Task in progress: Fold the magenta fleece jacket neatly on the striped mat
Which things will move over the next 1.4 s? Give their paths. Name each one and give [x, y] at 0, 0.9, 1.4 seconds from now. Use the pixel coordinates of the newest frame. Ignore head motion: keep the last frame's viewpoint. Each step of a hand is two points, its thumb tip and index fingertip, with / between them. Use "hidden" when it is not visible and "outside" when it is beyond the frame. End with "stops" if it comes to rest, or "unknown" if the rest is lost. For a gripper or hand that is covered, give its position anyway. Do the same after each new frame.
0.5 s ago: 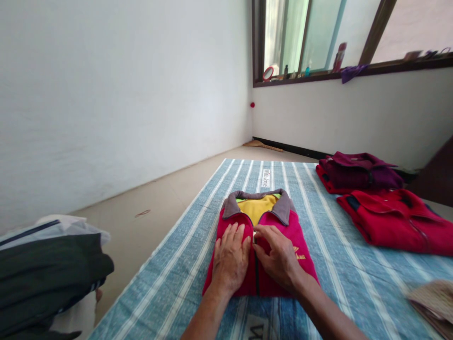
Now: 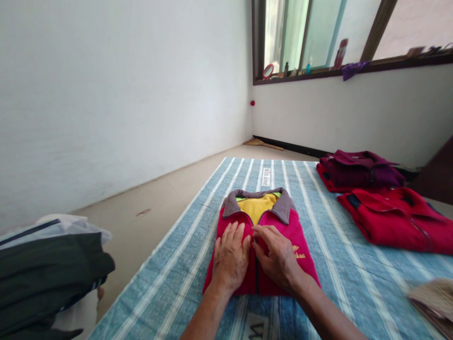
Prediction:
left hand: [246, 238]/[243, 225] [245, 238]/[242, 224] [245, 224]/[253, 214]
right hand: [257, 241]/[249, 231] [254, 242]/[247, 240] [256, 242]/[247, 230]

